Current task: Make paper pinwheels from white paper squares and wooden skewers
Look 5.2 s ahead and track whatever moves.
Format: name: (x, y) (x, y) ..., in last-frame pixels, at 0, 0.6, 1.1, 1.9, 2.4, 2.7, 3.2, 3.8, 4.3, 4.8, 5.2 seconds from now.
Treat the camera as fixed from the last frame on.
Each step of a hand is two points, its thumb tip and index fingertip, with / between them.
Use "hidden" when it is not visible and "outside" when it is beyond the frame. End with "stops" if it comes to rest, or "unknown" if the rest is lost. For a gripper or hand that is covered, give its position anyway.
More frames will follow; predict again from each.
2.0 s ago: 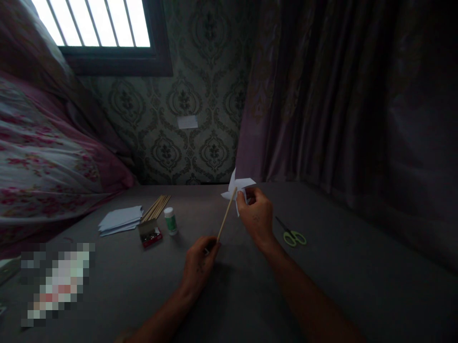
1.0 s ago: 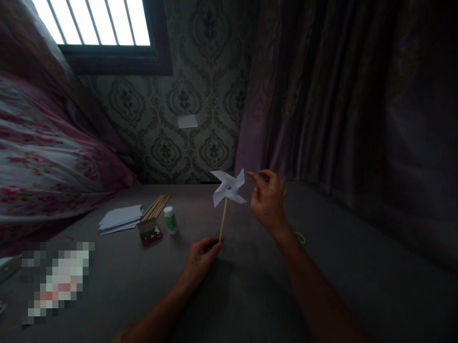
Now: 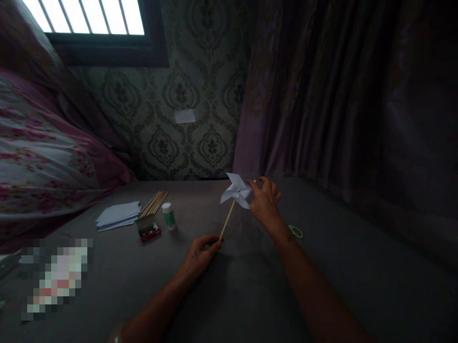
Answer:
white paper pinwheel on a wooden skewer: (237, 192) (228, 193) (244, 197) (255, 204) (262, 209) (263, 209) (263, 210) (263, 210) (243, 194) (246, 196) (209, 181)
left hand: (223, 240)/(224, 241) (223, 238)/(224, 240) (231, 241)/(233, 243) (226, 242)/(230, 244) (223, 240)/(228, 240) (222, 240)/(227, 238) (220, 238)/(225, 236) (221, 239)/(226, 237) (226, 239)/(227, 239) (227, 240)/(230, 240) (221, 227)/(222, 228)
right hand: (258, 197)/(247, 182) (250, 210)/(240, 206) (262, 215)/(261, 198) (278, 205)/(272, 197) (279, 196)/(277, 190) (271, 202)/(268, 193) (271, 204)/(267, 197) (270, 202)/(268, 198) (259, 213)/(255, 205) (268, 217)/(259, 212) (226, 228)/(226, 230)

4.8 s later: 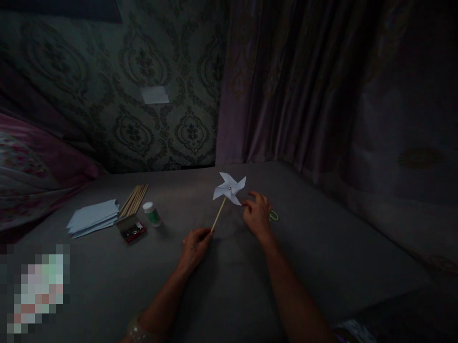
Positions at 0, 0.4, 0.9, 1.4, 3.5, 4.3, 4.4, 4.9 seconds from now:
white paper pinwheel on a wooden skewer: (229, 190) (191, 178) (186, 182) (191, 184) (276, 168) (276, 168) (277, 167) (276, 172)
left hand: (213, 233)/(215, 232) (206, 223)/(207, 223) (206, 223)/(206, 223) (213, 224)/(213, 227) (203, 227)/(202, 221) stops
right hand: (249, 208)/(241, 204) (211, 222)/(212, 223) (204, 228)/(206, 229) (213, 229)/(214, 228) (288, 187)/(292, 188) (291, 188)/(292, 189) (291, 188)/(291, 189) (286, 198)/(284, 194)

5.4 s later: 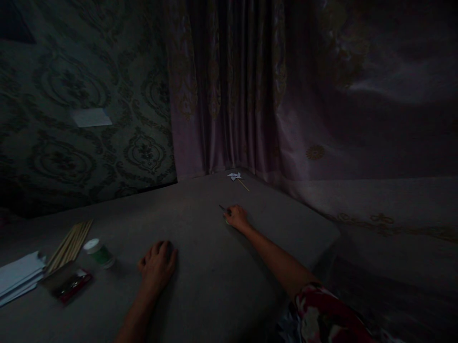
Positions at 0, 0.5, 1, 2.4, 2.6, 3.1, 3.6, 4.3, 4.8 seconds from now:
white paper square: (19, 272) (19, 272) (19, 272) (19, 272) (19, 272) (19, 272) (19, 272) (19, 272) (4, 290)
left hand: (172, 248)/(169, 243) (177, 253)/(176, 241) (158, 275)/(165, 273) (30, 287)/(17, 283) (30, 291)/(17, 286) (26, 290)/(16, 293) (15, 288)/(12, 297) (14, 276)/(5, 297) (10, 302)/outside
right hand: (225, 214)/(227, 212) (217, 223)/(214, 219) (179, 255)/(173, 251) (180, 256)/(178, 255) stops

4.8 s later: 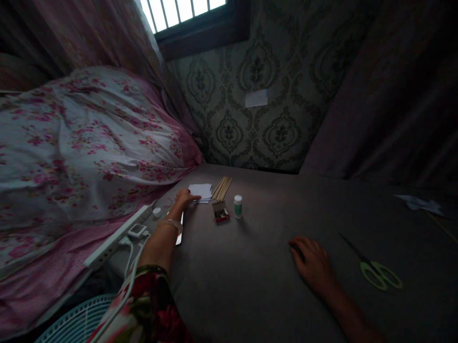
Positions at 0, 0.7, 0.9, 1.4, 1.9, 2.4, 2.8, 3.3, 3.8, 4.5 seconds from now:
green-handled scissors: (371, 266) (371, 266) (371, 266) (371, 266) (371, 266) (371, 266) (368, 263) (360, 257) (320, 224) (307, 239)
white paper square: (200, 191) (199, 191) (200, 190) (243, 181) (309, 220) (313, 224) (291, 214) (284, 210) (291, 202) (290, 200)
left hand: (200, 198)/(193, 195) (199, 198)/(190, 194) (195, 194)/(191, 193) (234, 188)/(226, 187) (297, 225)/(289, 220) (310, 235)/(301, 231) (291, 223)/(282, 222) (289, 222)/(279, 225) (291, 214)/(279, 217) (290, 213)/(278, 216)
right hand: (293, 249)/(289, 245) (294, 249)/(289, 245) (293, 248)/(289, 244) (294, 246)/(288, 242) (318, 231)/(307, 232) (314, 230)/(310, 232) (374, 259)/(379, 263) (361, 263)/(377, 277) (310, 223)/(308, 230) (296, 241)/(304, 252)

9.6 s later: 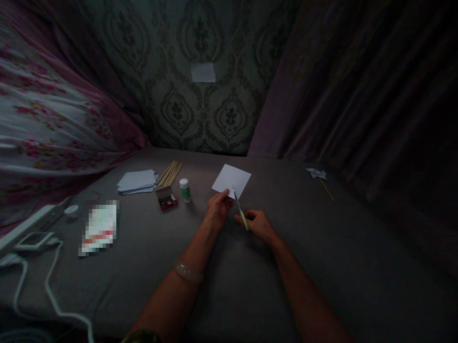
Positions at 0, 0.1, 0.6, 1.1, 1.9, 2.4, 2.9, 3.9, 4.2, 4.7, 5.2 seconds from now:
green-handled scissors: (241, 212) (241, 212) (240, 211) (264, 199) (267, 199) (270, 199) (271, 197) (241, 216) stops
white paper square: (231, 181) (232, 182) (232, 183) (231, 181) (245, 198) (248, 192) (248, 189) (227, 179) stops
left hand: (230, 190)/(227, 195) (230, 189)/(227, 194) (229, 189)/(226, 194) (229, 193)/(224, 192) (237, 196)/(234, 194) (240, 196)/(238, 195) (248, 203)/(243, 206) (231, 193)/(226, 198) stops
right hand: (234, 218)/(242, 224) (234, 217)/(242, 224) (233, 218)/(242, 224) (255, 200)/(256, 207) (255, 201)/(257, 201) (258, 199)/(261, 199) (259, 198)/(261, 197) (233, 219)/(237, 233) stops

